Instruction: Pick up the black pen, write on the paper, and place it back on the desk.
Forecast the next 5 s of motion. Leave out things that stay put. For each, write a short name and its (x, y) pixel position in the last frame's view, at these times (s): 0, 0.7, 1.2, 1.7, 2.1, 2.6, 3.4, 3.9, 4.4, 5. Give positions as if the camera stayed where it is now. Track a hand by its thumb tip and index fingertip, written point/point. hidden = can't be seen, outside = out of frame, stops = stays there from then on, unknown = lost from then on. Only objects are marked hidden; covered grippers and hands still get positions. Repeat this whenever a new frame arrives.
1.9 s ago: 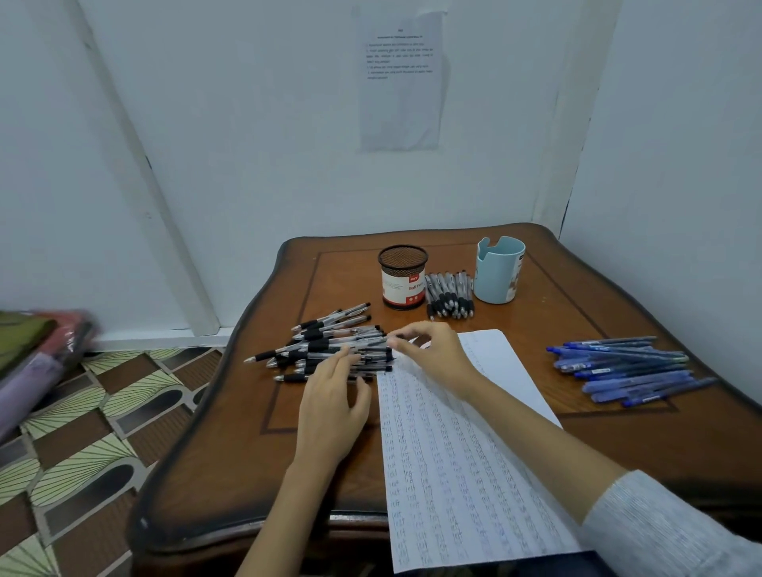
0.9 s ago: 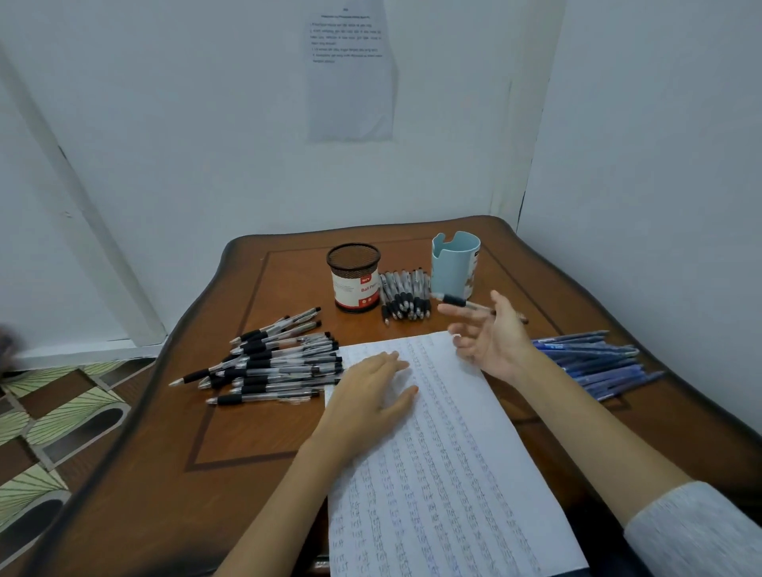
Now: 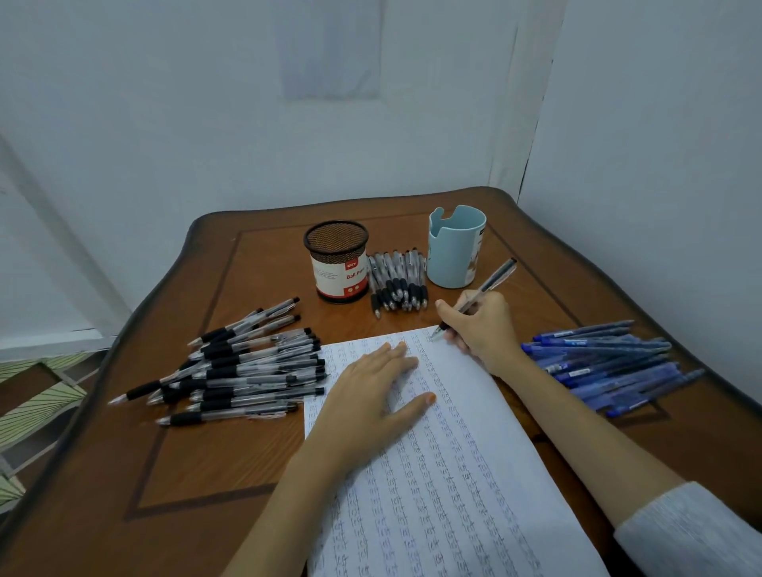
black grip pen with clear barrel: (474, 297) (468, 300) (473, 298) (473, 299) (472, 298) (464, 305) (447, 300) (411, 275) hidden hidden
left hand: (434, 392)/(422, 348) (434, 395)/(423, 350) (434, 395)/(423, 351) (434, 395)/(423, 350) (434, 395)/(423, 350) (429, 391)/(418, 352) (422, 384)/(409, 346) (421, 382)/(402, 348) (409, 373)/(399, 364) (343, 419)/(340, 385)
right hand: (440, 300)/(449, 319) (435, 313)/(448, 325) (441, 309)/(452, 321) (440, 310)/(452, 322) (440, 312)/(451, 322) (461, 277)/(441, 285) (439, 305)/(426, 279) (395, 267)/(411, 249) (446, 316)/(437, 318) (392, 366)/(384, 354)

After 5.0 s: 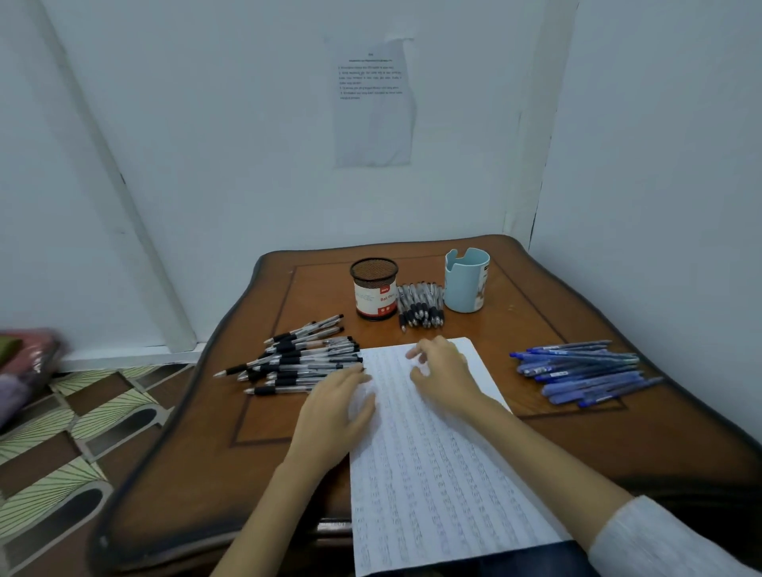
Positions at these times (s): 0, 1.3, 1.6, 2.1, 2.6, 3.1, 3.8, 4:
black grip pen with clear barrel: hidden (483, 344) (495, 333) (486, 323) (480, 314) (475, 321) stops
left hand: (376, 393)/(375, 371) (358, 403)/(356, 392) (418, 381)/(412, 361) (443, 382)/(434, 353) stops
right hand: (413, 363)/(407, 354) (488, 289)/(468, 290) (496, 302)/(462, 311) (486, 306)/(452, 319) (448, 312)/(457, 333) (449, 327)/(456, 340) stops

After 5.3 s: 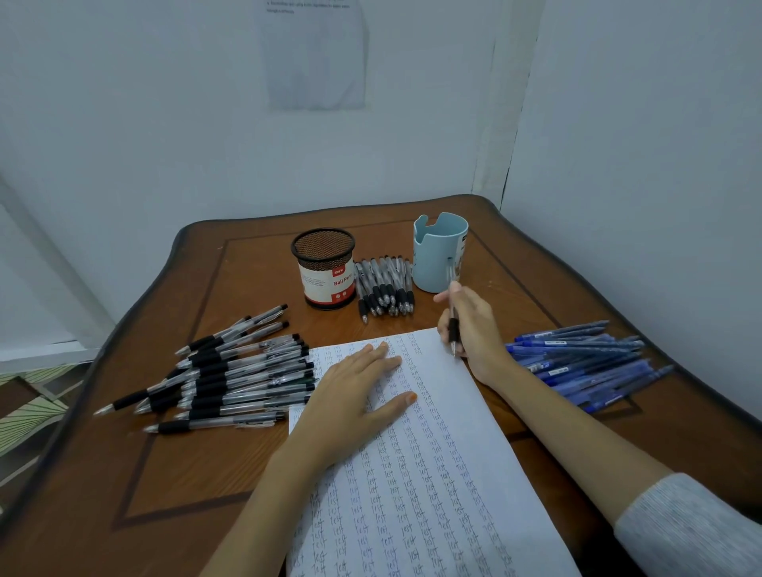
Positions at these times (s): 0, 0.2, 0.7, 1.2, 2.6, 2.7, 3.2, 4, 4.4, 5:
black grip pen with clear barrel: (454, 309) (441, 317) (428, 305) (395, 266) hidden hidden hidden hidden hidden hidden
black grip pen with clear barrel: (217, 422) (217, 422) (217, 422) (217, 422) (217, 422) (227, 420) (263, 410) (469, 374) (452, 325) (456, 305)
left hand: (413, 395)/(403, 351) (414, 394)/(402, 354) (413, 393)/(399, 355) (410, 391)/(393, 355) (225, 433)/(225, 402) (226, 434)/(225, 403) (224, 434)/(228, 403) (363, 410)/(369, 382) (391, 409)/(390, 369) (393, 409)/(392, 373)
right hand: (452, 284)/(432, 297) (430, 297)/(433, 287) (421, 307)/(427, 279) (392, 273)/(401, 258) (267, 417)/(270, 413) (257, 419)/(265, 411) (299, 376)/(301, 375) (466, 308)/(438, 313) (460, 294)/(425, 320) (415, 307)/(427, 328)

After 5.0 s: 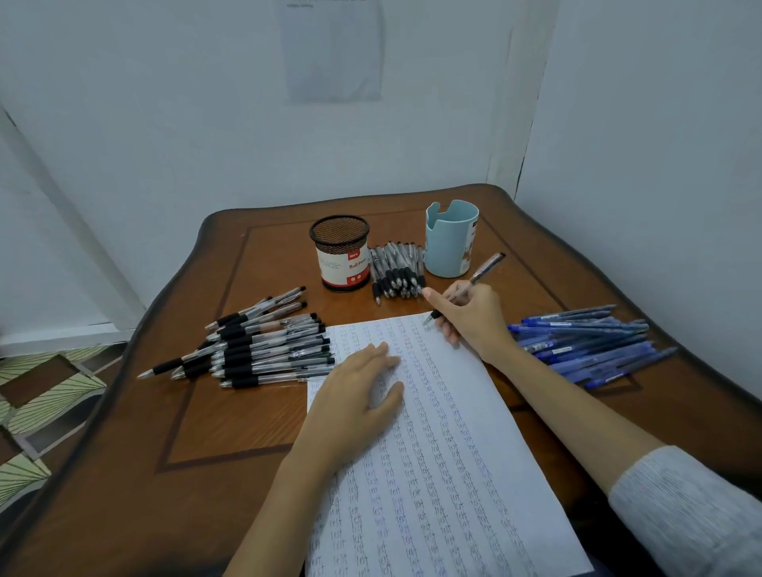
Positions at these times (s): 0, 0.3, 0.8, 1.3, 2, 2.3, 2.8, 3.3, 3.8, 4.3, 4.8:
black grip pen with clear barrel: (464, 288) (463, 290) (464, 293) (472, 291) (470, 291) (476, 289) (459, 295) (436, 291) (401, 252) hidden hidden
left hand: (402, 381)/(403, 349) (402, 381)/(403, 349) (404, 381)/(403, 348) (402, 382)/(404, 348) (402, 381)/(403, 349) (402, 382)/(403, 350) (400, 381)/(403, 352) (400, 380)/(403, 351) (400, 377)/(403, 347) (392, 373)/(398, 353) (300, 368)/(308, 349)
right hand: (425, 289)/(437, 309) (437, 302)/(447, 314) (436, 307)/(447, 315) (441, 303)/(450, 312) (441, 304)/(452, 314) (443, 296)/(456, 311) (439, 283)/(449, 266) (431, 295)/(428, 280) (403, 257)/(409, 254) (425, 279)/(418, 276) (330, 367)/(331, 361)

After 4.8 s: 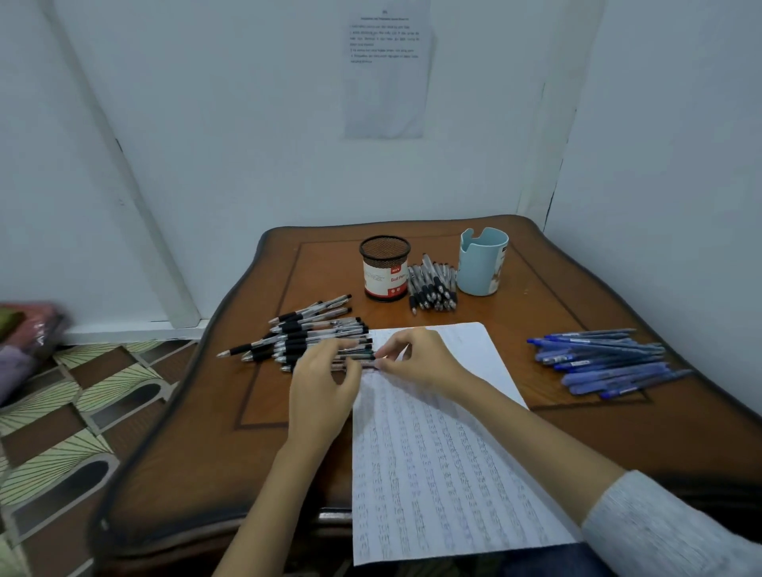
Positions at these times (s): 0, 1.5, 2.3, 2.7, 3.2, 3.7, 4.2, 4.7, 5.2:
black grip pen with clear barrel: (345, 360) (506, 316) (492, 307) (492, 308) (493, 309) (495, 308) (495, 307) (489, 316) (480, 317)
left hand: (350, 357)/(358, 341) (434, 378)/(432, 351) (434, 379)/(434, 350) (434, 379)/(435, 351) (435, 380)/(435, 353) stops
right hand: (373, 360)/(374, 356) (482, 299)/(469, 314) (466, 318)/(480, 326) (462, 319)/(477, 326) (464, 322)/(477, 327) (466, 320)/(479, 326) (466, 319)/(479, 326) (485, 289)/(467, 297) (481, 305)/(460, 299)

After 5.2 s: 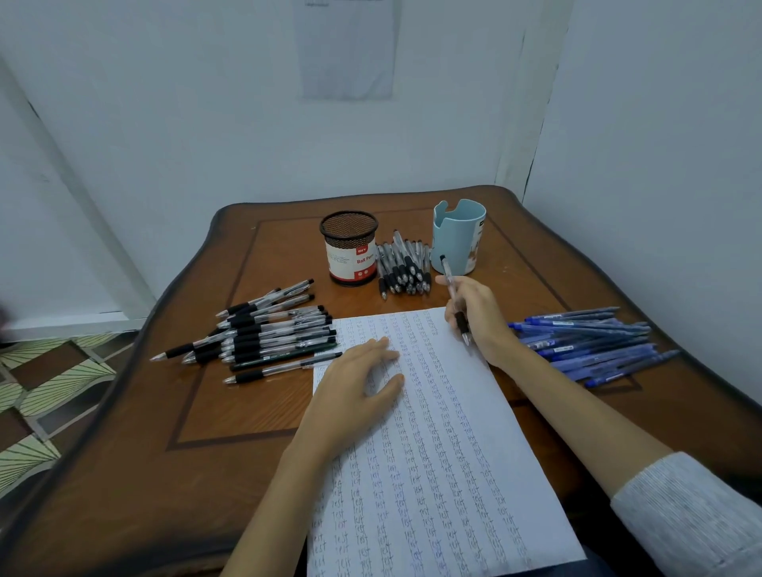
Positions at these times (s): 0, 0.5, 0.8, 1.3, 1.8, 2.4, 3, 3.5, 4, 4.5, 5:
black grip pen with clear barrel: (456, 300) (420, 254) hidden hidden hidden hidden hidden hidden hidden hidden hidden
black grip pen with clear barrel: (282, 368) (282, 368) (282, 368) (282, 368) (289, 363) (460, 317) (472, 298) stops
left hand: (401, 374)/(402, 348) (401, 370)/(402, 344) (400, 371)/(402, 344) (362, 349)/(373, 341) (295, 374)/(305, 355) (348, 368)/(347, 345) (427, 371)/(410, 330) (426, 375)/(411, 333) stops
right hand: (457, 287)/(434, 281) (425, 248)/(431, 255) (436, 259)/(435, 270) (406, 302)/(389, 304) (326, 360)/(327, 353) (464, 254)/(445, 260) (472, 266)/(436, 296) (440, 294)/(453, 310) (441, 304)/(450, 315) (443, 306)/(450, 314) (445, 306)/(453, 310)

